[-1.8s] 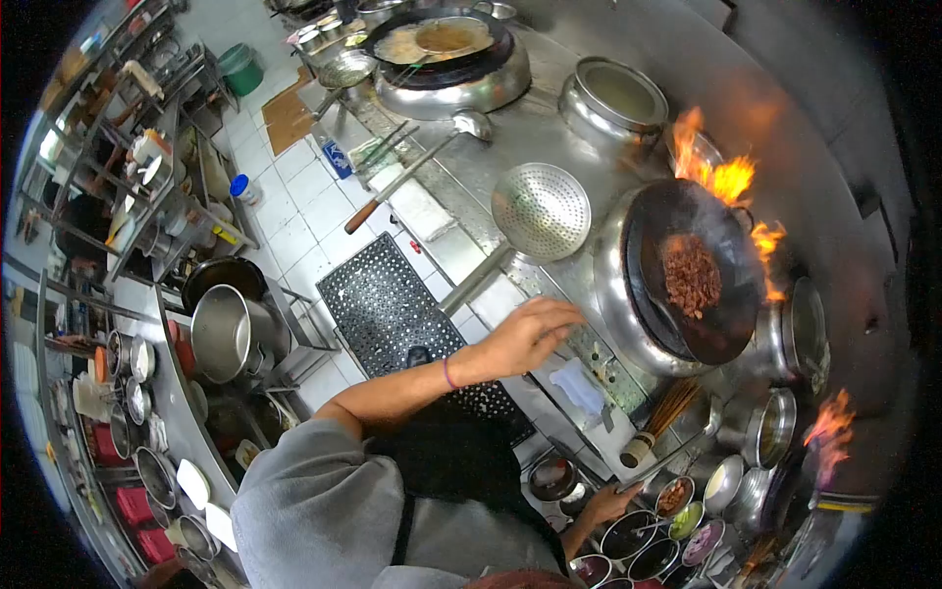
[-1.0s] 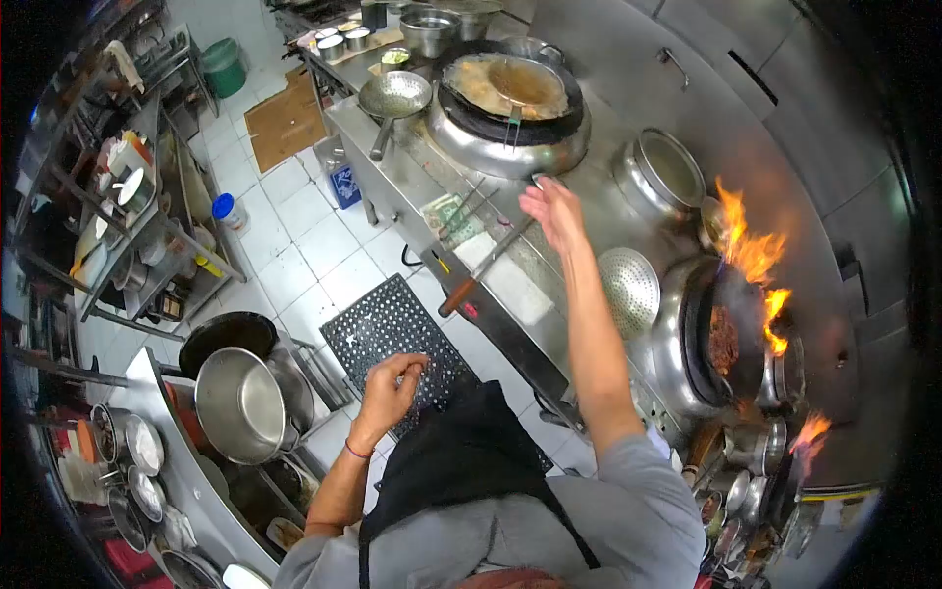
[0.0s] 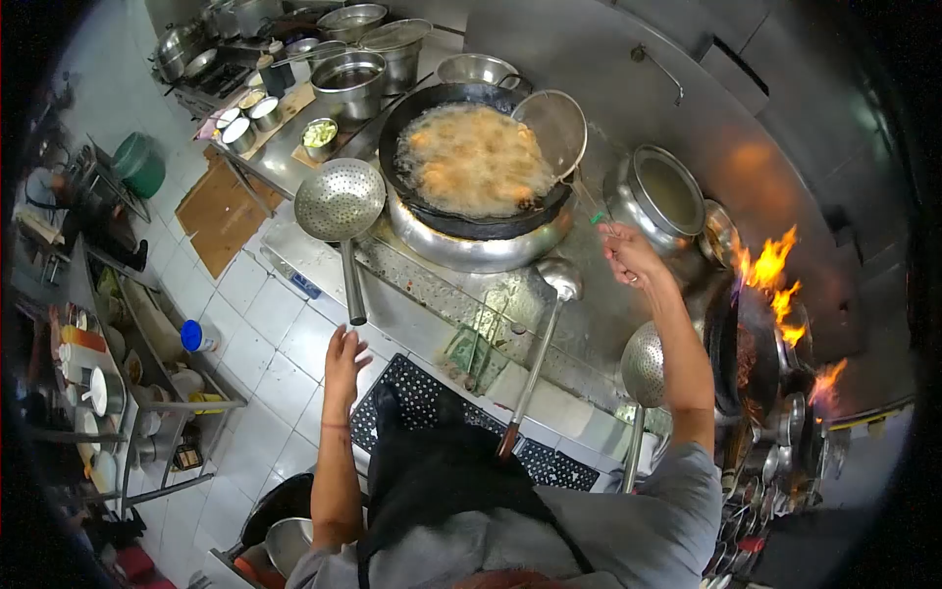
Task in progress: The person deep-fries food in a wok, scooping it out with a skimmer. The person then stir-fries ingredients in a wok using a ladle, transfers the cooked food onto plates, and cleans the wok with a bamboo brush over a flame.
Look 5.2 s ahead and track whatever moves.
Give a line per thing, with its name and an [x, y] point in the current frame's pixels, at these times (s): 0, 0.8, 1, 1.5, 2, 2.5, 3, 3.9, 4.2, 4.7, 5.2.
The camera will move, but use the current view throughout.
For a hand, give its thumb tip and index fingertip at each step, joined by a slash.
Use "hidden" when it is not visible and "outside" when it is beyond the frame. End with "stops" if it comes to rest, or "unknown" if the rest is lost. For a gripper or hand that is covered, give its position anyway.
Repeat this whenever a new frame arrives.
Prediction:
wire mesh skimmer with green-banded handle: [551, 137] [481, 155] [494, 153] [530, 144] [559, 148] [553, 95] [515, 141] [544, 143] [548, 129] [531, 130] [562, 128]
large perforated steel skimmer: [340, 200] [309, 183] [301, 161] [367, 145] [385, 131] [422, 133] [367, 135] [400, 126] [405, 125] [447, 133] [317, 159]
left hand: [350, 334]/[352, 330] [296, 304]/[301, 292] [290, 302]/[296, 288] [337, 291]/[343, 276] [355, 261]/[353, 253] [387, 230]/[382, 236] [333, 246]/[333, 245] [362, 224]/[358, 227] [369, 220]/[365, 223] [400, 190]/[399, 197] [300, 266]/[300, 264]
right hand: [608, 239]/[601, 226] [523, 259]/[515, 249] [531, 275]/[524, 264] [563, 256]/[559, 247] [577, 266]/[574, 255] [580, 215]/[584, 196] [552, 237]/[544, 229] [558, 260]/[553, 249] [560, 266]/[554, 251] [548, 262]/[543, 249] [587, 258]/[587, 245]

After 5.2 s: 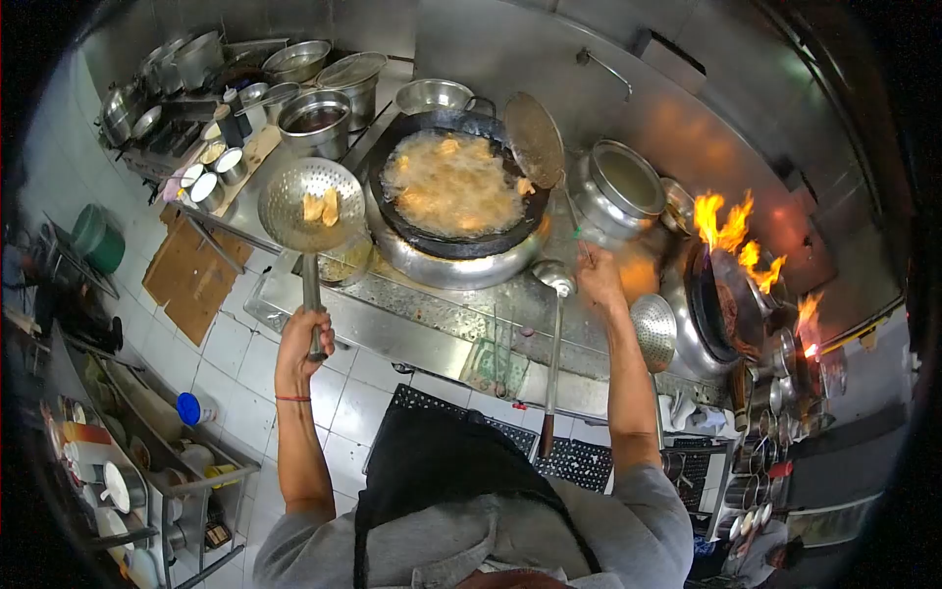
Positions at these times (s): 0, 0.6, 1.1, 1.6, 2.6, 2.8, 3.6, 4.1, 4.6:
wire mesh skimmer with green-banded handle: [534, 141] [502, 163] [501, 164] [505, 162] [508, 151] [499, 136] [495, 131] [530, 122] [543, 149]
large perforated steel skimmer: [312, 205] [331, 244] [331, 244] [331, 244] [335, 172] [393, 153] [395, 156] [393, 149] [318, 192]
left hand: [323, 315]/[321, 313] [363, 382]/[377, 381] [488, 394]/[490, 390] [478, 397]/[480, 394] [342, 292]/[337, 285] [390, 240]/[384, 244] [421, 224]/[418, 230] [423, 214]/[422, 220] [339, 297]/[335, 297]
right hand: [581, 255]/[578, 243] [561, 253]/[551, 246] [557, 276]/[546, 268] [562, 262]/[551, 254] [552, 266]/[542, 253] [555, 260]/[542, 249] [536, 292]/[532, 273] [547, 281]/[549, 261] [591, 282]/[588, 263]

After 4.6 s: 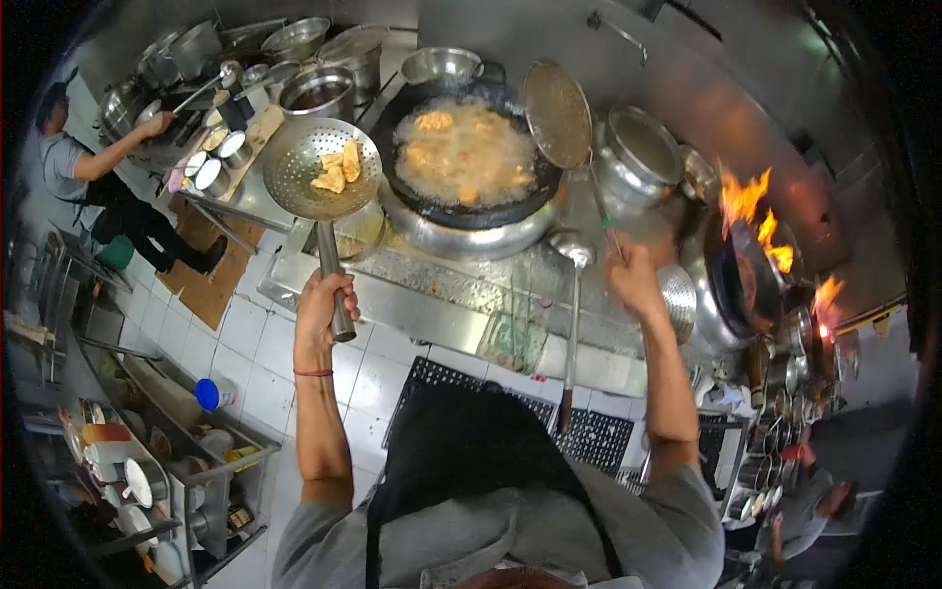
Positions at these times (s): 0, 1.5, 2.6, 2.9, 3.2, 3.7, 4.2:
wire mesh skimmer with green-banded handle: [558, 115] [538, 132] [476, 147] [473, 156] [487, 154] [513, 136] [490, 130]
large perforated steel skimmer: [322, 169] [311, 189] [321, 199] [320, 200] [329, 215] [349, 207] [352, 200]
left hand: [348, 276]/[345, 277] [306, 303]/[310, 292] [321, 311]/[324, 300] [324, 315]/[328, 304] [341, 339]/[341, 327] [366, 350]/[366, 336] [366, 328]/[367, 318]
right hand: [611, 254]/[608, 233] [569, 262]/[569, 244] [527, 263]/[523, 250] [558, 259]/[544, 247] [588, 266]/[573, 254] [598, 271]/[584, 256] [592, 291]/[580, 267]

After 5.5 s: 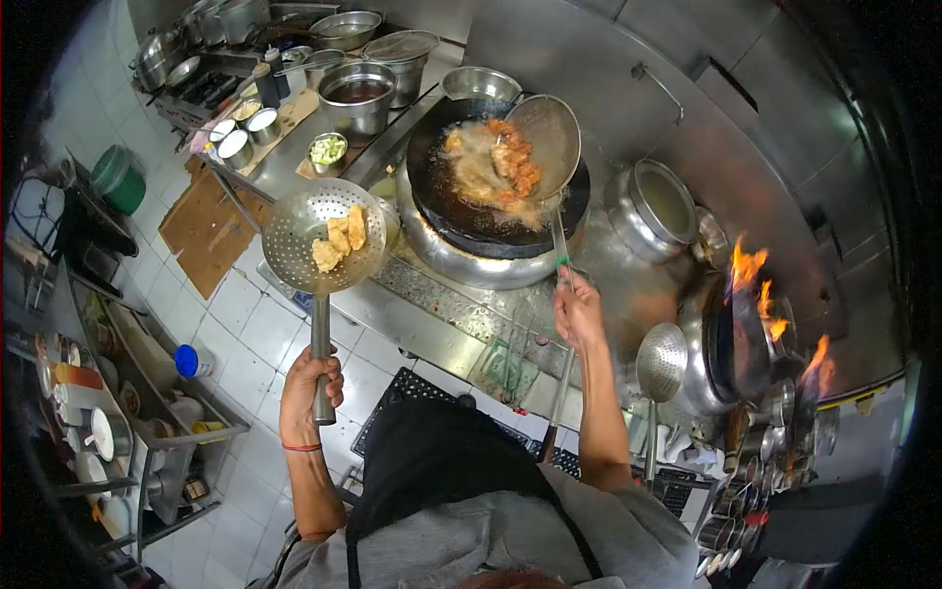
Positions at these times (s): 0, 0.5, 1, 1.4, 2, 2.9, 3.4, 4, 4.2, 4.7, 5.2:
wire mesh skimmer with green-banded handle: [542, 149] [528, 125] [544, 150] [520, 152] [500, 155] [568, 119] [501, 135] [504, 171] [525, 146] [502, 164] hidden
large perforated steel skimmer: [324, 237] [301, 239] [280, 256] [282, 265] [307, 248] [291, 249] [291, 246] [322, 243] [323, 240] [325, 266] [341, 442]
left hand: [330, 363]/[331, 350] [315, 368]/[315, 355] [301, 392]/[302, 377] [309, 396]/[307, 381] [324, 382]/[324, 369] [304, 380]/[306, 364] [299, 373]/[302, 360] [325, 359]/[327, 348] [332, 357]/[329, 346] [378, 397]/[372, 379] [431, 482]/[419, 468]
right hand: [560, 285]/[559, 268] [592, 267]/[591, 247] [621, 234]/[611, 226] [601, 233]/[588, 229] [560, 255]/[545, 249] [631, 278]/[625, 263] [588, 296]/[585, 277] [586, 322]/[579, 307] [580, 305]/[575, 291] [570, 281]/[568, 254] [491, 239]/[483, 223]

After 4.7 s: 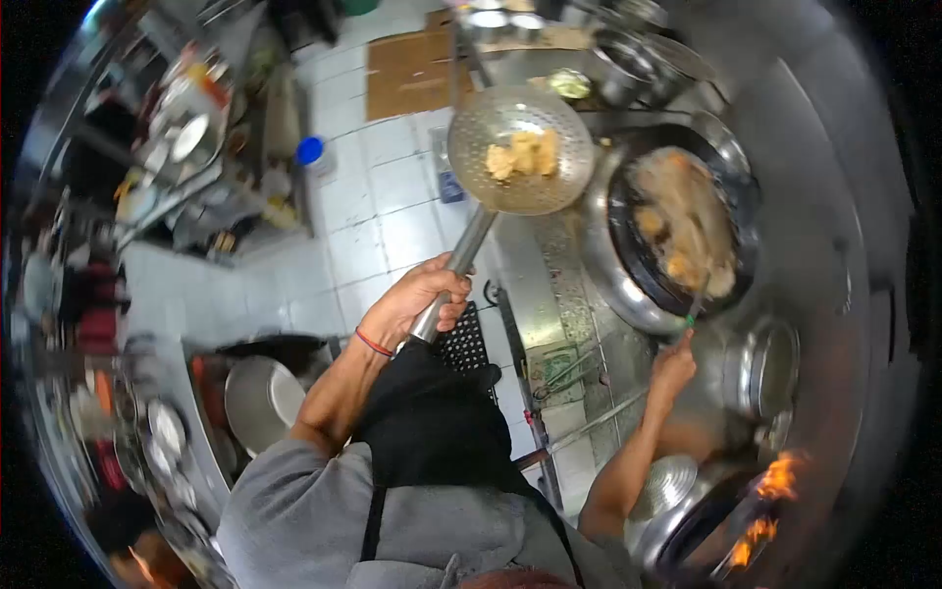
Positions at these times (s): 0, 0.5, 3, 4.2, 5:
wire mesh skimmer with green-banded handle: [701, 214] hidden hidden [793, 226] [700, 195]
large perforated steel skimmer: [520, 150] [419, 266] [209, 545] [541, 150] [556, 160]
left hand: [463, 287]/[471, 270] [424, 396]/[426, 376] [280, 569]/[279, 563] [489, 227]/[491, 227] [391, 271]/[387, 279]
right hand: [671, 353]/[689, 331] [639, 266]/[645, 248] [487, 322]/[492, 295] [733, 380]/[737, 371] [685, 331]/[682, 331]

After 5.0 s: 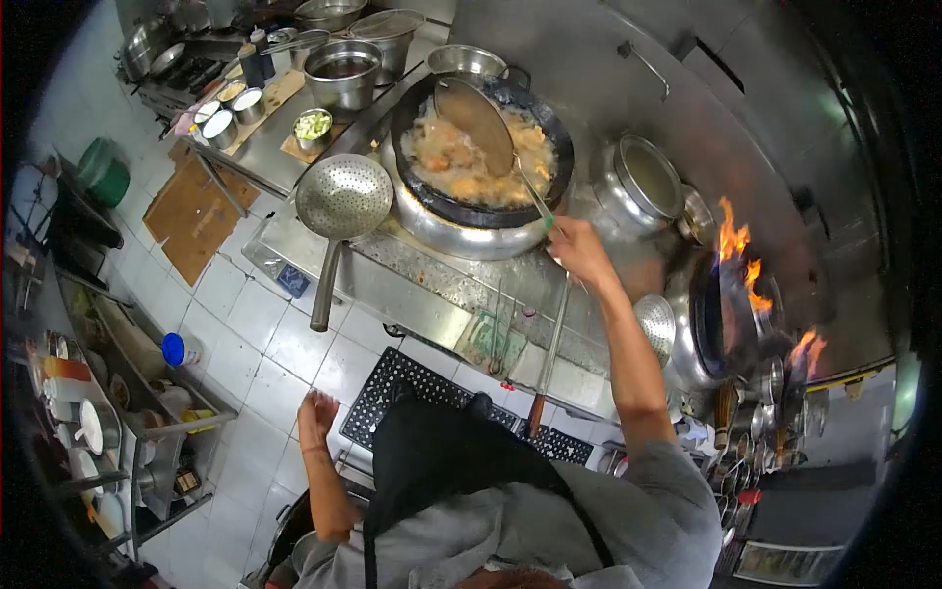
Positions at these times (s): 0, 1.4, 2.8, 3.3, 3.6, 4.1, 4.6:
wire mesh skimmer with green-banded handle: [474, 127] [500, 129] [570, 106] [508, 161] [514, 157] [493, 121] [465, 102]
left hand: [311, 390]/[314, 398] [344, 415]/[347, 411] [341, 398]/[344, 394] [328, 408]/[332, 410] [322, 404]/[326, 401] [342, 422]/[340, 423] [344, 450]/[345, 453]
right hand: [550, 231]/[548, 233] [560, 247]/[557, 244] [594, 228]/[589, 231] [525, 224]/[533, 240] [538, 249]/[539, 254] [541, 224]/[537, 229] [529, 227]/[527, 214]

